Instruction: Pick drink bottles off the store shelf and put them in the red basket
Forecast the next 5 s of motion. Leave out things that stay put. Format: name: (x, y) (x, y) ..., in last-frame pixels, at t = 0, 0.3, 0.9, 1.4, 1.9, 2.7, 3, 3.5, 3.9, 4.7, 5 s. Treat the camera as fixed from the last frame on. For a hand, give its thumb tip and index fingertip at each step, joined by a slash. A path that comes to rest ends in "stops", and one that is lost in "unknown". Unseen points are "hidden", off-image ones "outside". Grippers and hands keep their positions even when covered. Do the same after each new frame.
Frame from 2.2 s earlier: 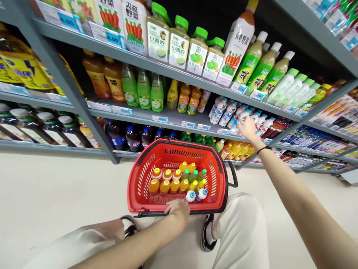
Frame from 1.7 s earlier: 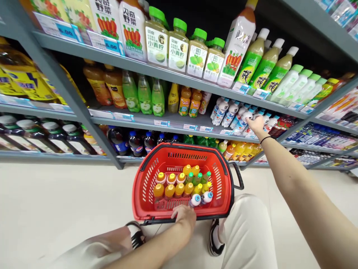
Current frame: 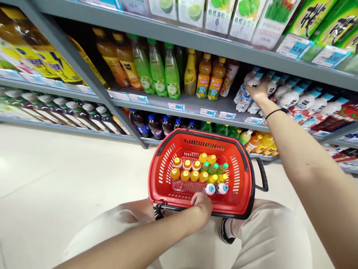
white drink bottle with blue cap: hidden (250, 91) (239, 129) (212, 192) (201, 174) (200, 176) (200, 176) (200, 176) (200, 177) (200, 176) (197, 172)
left hand: (198, 218)/(204, 212) (197, 219)/(204, 212) (199, 184)/(196, 185) (228, 189)/(221, 164) (204, 164)/(201, 131) (212, 180)/(204, 151) (212, 178)/(204, 152) (212, 180)/(204, 153) (213, 181)/(205, 154) (212, 180)/(204, 155) (200, 149)/(194, 147)

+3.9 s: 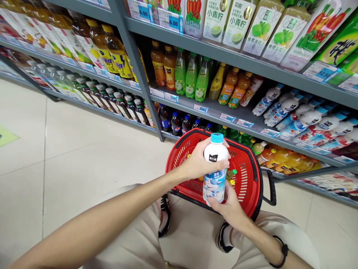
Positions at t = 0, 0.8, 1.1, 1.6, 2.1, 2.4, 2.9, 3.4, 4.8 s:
white drink bottle with blue cap: (215, 170) (215, 169) (213, 166) (221, 158) (218, 157) (217, 156) (218, 156) (218, 157) (211, 182)
left hand: (234, 169)/(226, 148) (232, 168)/(226, 149) (223, 144)/(216, 142) (208, 131)/(211, 137) (203, 126)/(211, 130) (200, 125)/(212, 132) (199, 125)/(213, 130) (203, 129)/(217, 130) (217, 182)/(210, 176)
right hand: (206, 198)/(209, 177) (206, 197)/(209, 179) (218, 182)/(210, 192) (240, 167)/(218, 178) (228, 177)/(231, 164) (223, 181)/(235, 163) (226, 182)/(238, 166) (238, 173)/(222, 177) (243, 196)/(244, 200)

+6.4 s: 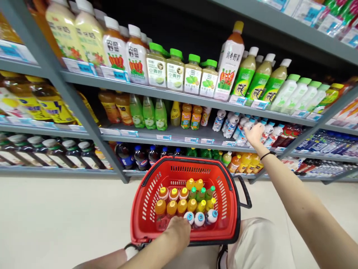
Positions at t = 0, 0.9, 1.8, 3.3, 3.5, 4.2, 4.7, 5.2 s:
white drink bottle with blue cap: (231, 126) (229, 125) (196, 202) (189, 189) (190, 189) (195, 185) (187, 184) (186, 182)
right hand: (245, 129)/(255, 125) (225, 125)/(230, 121) (189, 210)/(200, 183) (192, 215)/(201, 192) (193, 212)/(204, 192) (208, 199)/(212, 188) (192, 214)/(201, 191) (199, 202)/(192, 205)

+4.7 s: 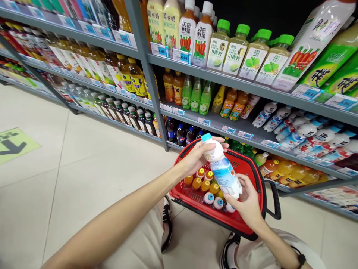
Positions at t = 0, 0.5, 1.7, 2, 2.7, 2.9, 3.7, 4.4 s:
left hand: (217, 145)/(224, 142) (217, 145)/(223, 139) (216, 137)/(221, 136) (214, 135)/(222, 139) (213, 137)/(223, 141) (215, 139)/(223, 142) (217, 141)/(222, 149) (208, 134)/(216, 146)
right hand: (224, 194)/(234, 178) (235, 187)/(224, 187) (229, 186)/(222, 188) (238, 184)/(221, 195) (248, 178)/(221, 204) (247, 178)/(224, 208) (249, 177)/(233, 217) (232, 187)/(227, 192)

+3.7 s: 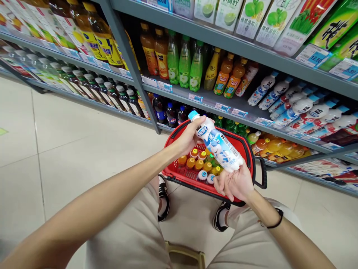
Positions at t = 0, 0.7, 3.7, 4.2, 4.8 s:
white drink bottle with blue cap: (218, 144) (211, 147) hidden hidden (192, 173)
white drink bottle with blue cap: (295, 114) (295, 114) (295, 111) (297, 109) (226, 151)
left hand: (207, 116)/(213, 125) (196, 108)/(207, 123) (201, 170)/(202, 169) (210, 157)/(212, 159) (232, 142)/(231, 134)
right hand: (240, 153)/(223, 191) (223, 163)/(217, 168) (292, 108)/(294, 111) (290, 101)/(284, 107) (229, 146)/(221, 146)

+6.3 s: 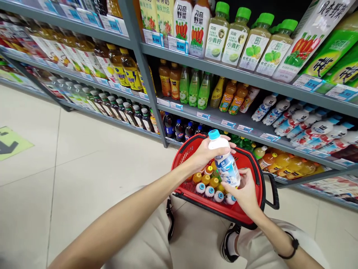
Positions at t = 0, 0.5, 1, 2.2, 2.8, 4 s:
white drink bottle with blue cap: (225, 159) (223, 159) (223, 161) (229, 163) (231, 166) (200, 176)
left hand: (231, 151)/(230, 141) (230, 148)/(227, 141) (228, 146)/(227, 138) (233, 148)/(231, 142) (235, 151)/(233, 144) (199, 171)/(193, 171)
right hand: (222, 183)/(237, 175) (222, 185)/(234, 178) (230, 182)/(230, 177) (242, 168)/(227, 187) (241, 172)/(230, 195) (234, 185)/(233, 190)

